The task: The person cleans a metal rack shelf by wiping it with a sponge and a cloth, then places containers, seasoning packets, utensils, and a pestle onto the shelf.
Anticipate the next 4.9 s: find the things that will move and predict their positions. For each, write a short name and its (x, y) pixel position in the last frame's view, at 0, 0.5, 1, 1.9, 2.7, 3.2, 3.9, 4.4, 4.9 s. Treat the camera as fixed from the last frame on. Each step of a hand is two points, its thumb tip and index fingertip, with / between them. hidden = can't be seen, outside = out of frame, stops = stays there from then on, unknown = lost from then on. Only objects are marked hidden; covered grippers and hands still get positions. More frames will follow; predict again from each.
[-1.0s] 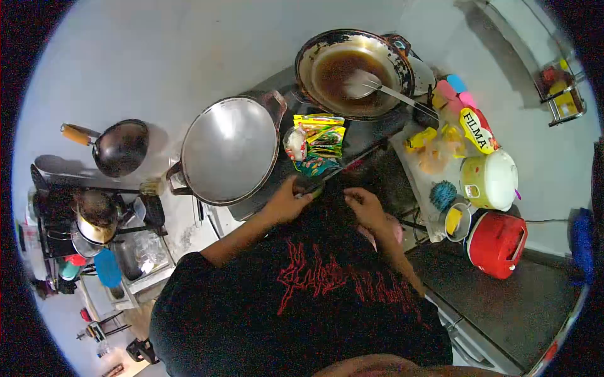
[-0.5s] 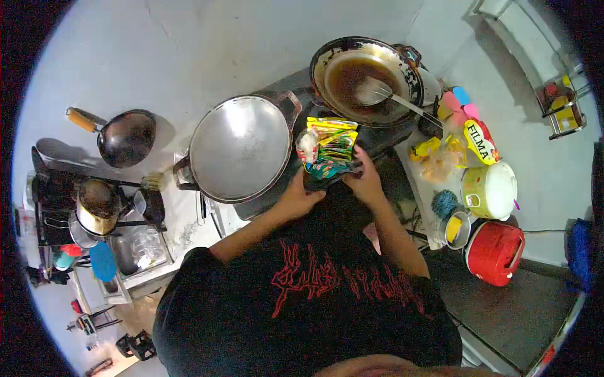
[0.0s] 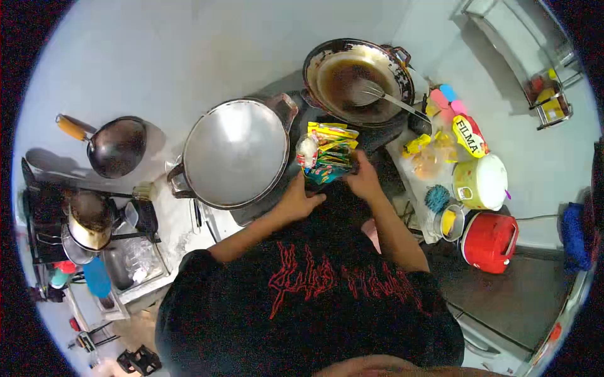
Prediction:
green tray of seasoning packets: (328, 154) (340, 160) (380, 172) (517, 38) (507, 27) (504, 23) (512, 26) (519, 29) (519, 29)
small knotted black plastic bag: (420, 121) (420, 121) (420, 121) (420, 121) (420, 121) (420, 121) (420, 121) (420, 121) (444, 102)
left hand: (324, 196)/(312, 169) (328, 196)/(318, 170) (355, 205)/(358, 183) (503, 42)/(495, 33) (484, 22)/(482, 17) (495, 45)/(494, 36) (500, 94)/(501, 94) (474, 111)/(471, 109) (468, 115)/(467, 111)
right hand: (344, 175)/(349, 150) (353, 182)/(359, 162) (383, 195)/(395, 178) (520, 51)/(525, 57) (503, 32)/(510, 44) (499, 30)/(507, 39) (484, 168)/(485, 164) (455, 145)/(458, 138) (429, 115)/(434, 105)

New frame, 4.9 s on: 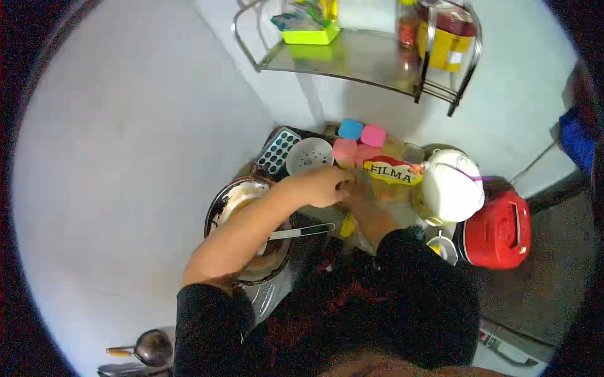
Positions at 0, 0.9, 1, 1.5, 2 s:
small knotted black plastic bag: (345, 162) (340, 81) (343, 52) (358, 37) (356, 30)
left hand: (346, 196)/(349, 182) (348, 97)/(330, 65) (348, 60)/(331, 29) (372, 45)/(355, 16) (369, 35)/(353, 9)
right hand: (335, 192)/(335, 174) (371, 195)/(398, 137) (378, 201)/(399, 154) (399, 228)/(407, 207) (388, 241)/(391, 220)

